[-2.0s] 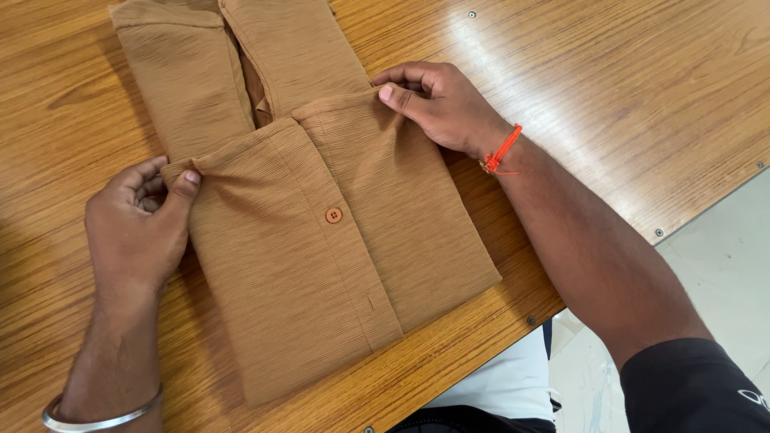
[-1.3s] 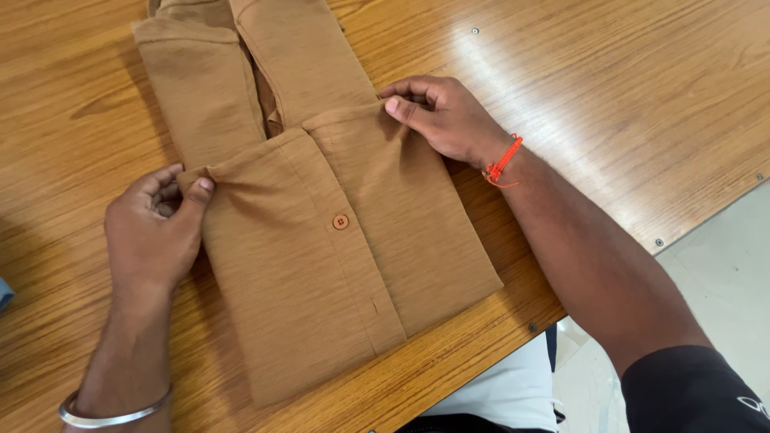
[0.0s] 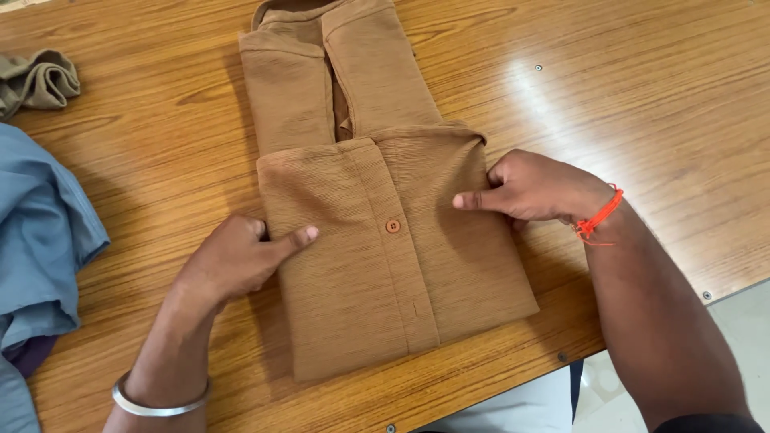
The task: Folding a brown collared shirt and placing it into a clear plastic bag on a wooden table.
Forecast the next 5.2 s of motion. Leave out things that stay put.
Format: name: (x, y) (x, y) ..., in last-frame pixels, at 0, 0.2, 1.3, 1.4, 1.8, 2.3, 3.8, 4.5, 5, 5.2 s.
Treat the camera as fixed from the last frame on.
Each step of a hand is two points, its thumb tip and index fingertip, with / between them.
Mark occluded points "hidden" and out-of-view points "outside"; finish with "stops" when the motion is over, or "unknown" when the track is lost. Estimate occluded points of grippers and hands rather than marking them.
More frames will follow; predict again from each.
brown collared shirt: (375, 192) (374, 194) (369, 186) (367, 184) (361, 158) (361, 145) (363, 233) (400, 288) (391, 285) (397, 297)
left hand: (313, 236)/(269, 272) (308, 257)/(273, 297) (298, 251)/(282, 262) (299, 247)/(287, 255) (272, 213)/(254, 185) (263, 252)/(299, 199) (216, 363)/(270, 327) (248, 297)/(274, 290) (280, 291)/(277, 257) (288, 288)/(282, 265)
right hand: (456, 206)/(497, 217) (458, 206)/(487, 215) (455, 211)/(456, 198) (454, 206)/(455, 192) (468, 179)/(475, 112) (505, 169)/(503, 58) (557, 256)/(492, 255) (501, 204)/(487, 201) (474, 220)/(469, 203) (468, 231)/(466, 211)

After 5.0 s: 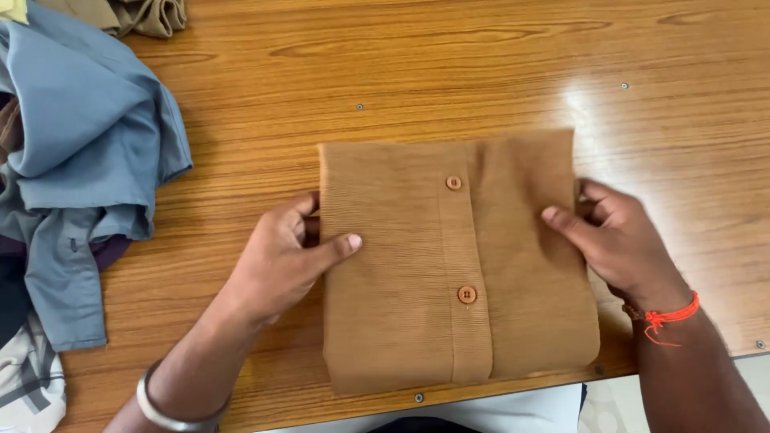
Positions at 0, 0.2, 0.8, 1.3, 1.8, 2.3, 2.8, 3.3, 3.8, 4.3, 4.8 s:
brown collared shirt: (455, 260) (456, 273) (458, 261) (453, 260) (449, 271) (451, 273) (450, 273) (452, 274) (448, 274) stops
left hand: (360, 240)/(358, 212) (363, 241)/(356, 222) (455, 336)/(439, 256) (460, 349)/(435, 260) (422, 200)/(395, 153) (420, 202)/(398, 159) (420, 202)/(399, 160) (420, 204)/(398, 161) (368, 187)/(343, 153) (368, 188)/(354, 179) (345, 190)/(327, 178)
right hand: (546, 217)/(541, 201) (537, 226)/(535, 210) (464, 370)/(476, 268) (451, 377)/(454, 282) (465, 205)/(482, 152) (466, 205)/(481, 158) (466, 205)/(480, 159) (468, 207)/(480, 159) (510, 179)/(516, 158) (517, 187)/(513, 161) (525, 178)/(537, 133)

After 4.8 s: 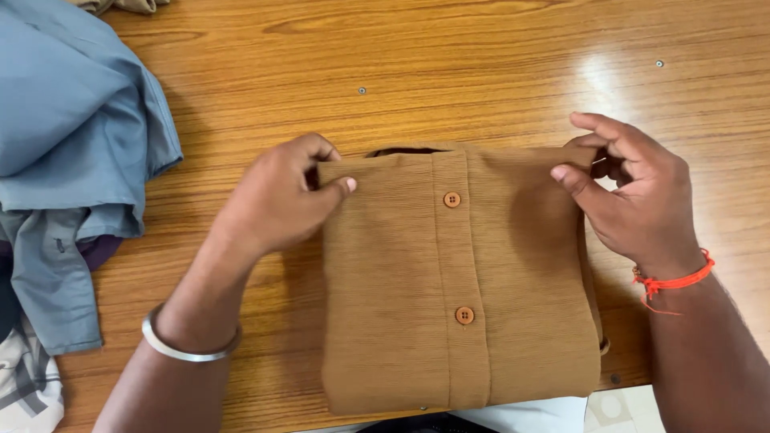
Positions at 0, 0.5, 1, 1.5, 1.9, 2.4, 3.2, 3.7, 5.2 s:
brown collared shirt: (460, 279) (435, 278) (446, 278) (446, 284) (451, 263) (494, 242) (474, 244) (497, 212) (484, 220)
left hand: (350, 185)/(331, 171) (322, 217)/(299, 213) (366, 206)/(336, 191) (356, 220)/(359, 197) (357, 205)/(361, 180) (360, 350)/(384, 339) (489, 395)/(444, 310) (490, 430)/(462, 345) (382, 325)/(327, 268)
right hand: (554, 173)/(571, 122) (504, 180)/(511, 132) (515, 182)/(520, 137) (534, 202)/(522, 151) (555, 201)/(539, 148) unknown

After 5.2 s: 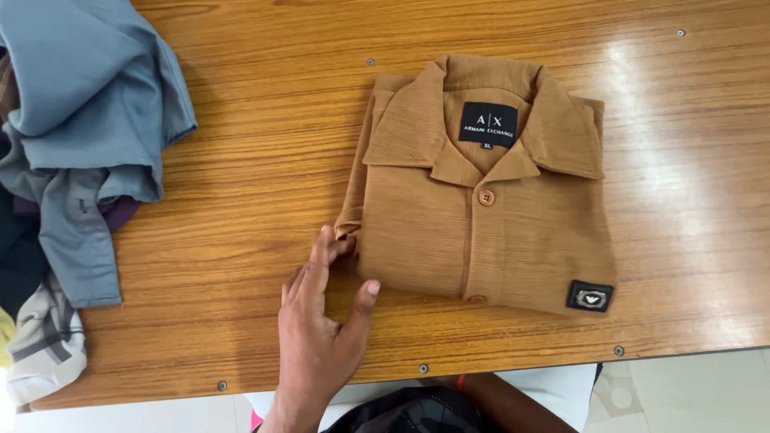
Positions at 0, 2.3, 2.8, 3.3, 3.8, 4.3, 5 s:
brown collared shirt: (481, 190) (479, 187) (479, 187) (479, 187) (479, 187) (507, 202) (729, 247)
clear plastic bag: hidden (499, 347) (368, 335) (285, 328) (419, 238) (329, 198) (434, 158)
left hand: (374, 285)/(321, 229) (350, 364)/(350, 339) unknown

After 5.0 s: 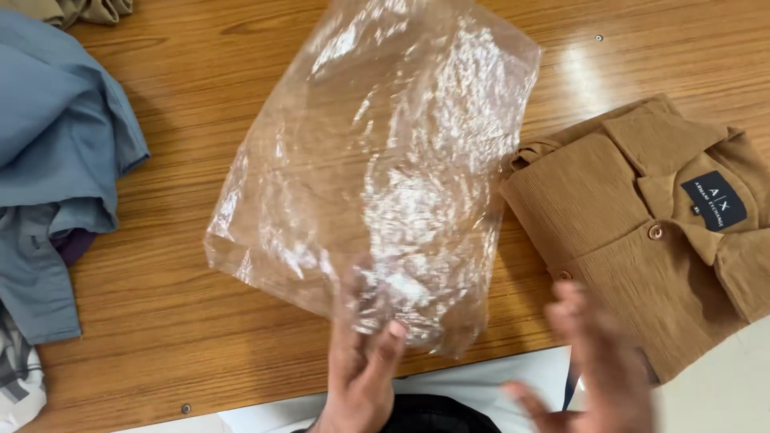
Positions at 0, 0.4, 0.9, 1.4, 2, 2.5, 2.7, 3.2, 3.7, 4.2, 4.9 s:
brown collared shirt: (650, 235) (650, 235) (650, 235) (650, 235) (650, 235) (650, 235) (650, 235) (650, 235) (659, 233) (661, 220) (530, 275)
clear plastic bag: (379, 180) (386, 177) (366, 215) (337, 218) (337, 212) (326, 200) (321, 208) (333, 199) (324, 159) (330, 168) (306, 160)
left hand: (393, 329)/(356, 267) (403, 416)/(381, 377) (316, 340)/(285, 282) (356, 335)/(343, 266) (363, 322)/(364, 262) (383, 280)/(403, 214) (380, 280)/(397, 225) (341, 216)/(362, 183) (369, 170)/(380, 146) (375, 181)/(387, 154) (370, 185)/(382, 162)
right hand: (504, 387)/(571, 297) (460, 332)/(454, 296) (503, 335)/(473, 304) (492, 329)/(474, 304) (448, 337)/(450, 291) (450, 333)/(447, 290) (450, 336)/(447, 291) (475, 349)/(494, 293) (571, 334)/(656, 277) (610, 272)/(644, 243) (482, 392)/(500, 343)

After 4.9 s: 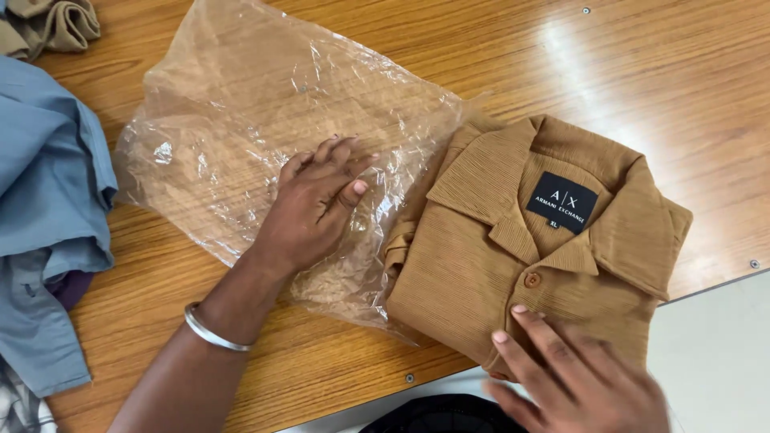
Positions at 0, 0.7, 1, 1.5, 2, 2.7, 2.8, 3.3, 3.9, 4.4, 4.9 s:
brown collared shirt: (535, 259) (539, 286) (528, 287) (522, 292) (503, 293) (505, 255) (497, 254) (500, 243) (483, 232) (464, 239) (460, 233)
clear plastic bag: (295, 166) (283, 185) (281, 183) (299, 189) (291, 196) (291, 190) (292, 190) (295, 182) (291, 180) (280, 178) (281, 162)
left hand: (363, 185)/(373, 159) (331, 199)/(349, 181) (343, 197)/(366, 167) (360, 214)/(389, 177) (378, 241)/(401, 189) (384, 311)/(403, 212) (384, 323)/(414, 219) (404, 287)/(433, 242) (402, 325)/(438, 239) (399, 286)/(414, 206) (395, 284)/(420, 215)
right hand: (499, 381)/(512, 330) (577, 190)/(593, 186) (564, 209)/(560, 193) (603, 240)/(573, 199) (523, 205)/(516, 167) (517, 177)/(549, 89) (517, 243)/(542, 155) (519, 357)/(497, 306) (452, 346)/(446, 311) (419, 365)/(405, 331) (386, 361)/(388, 331)

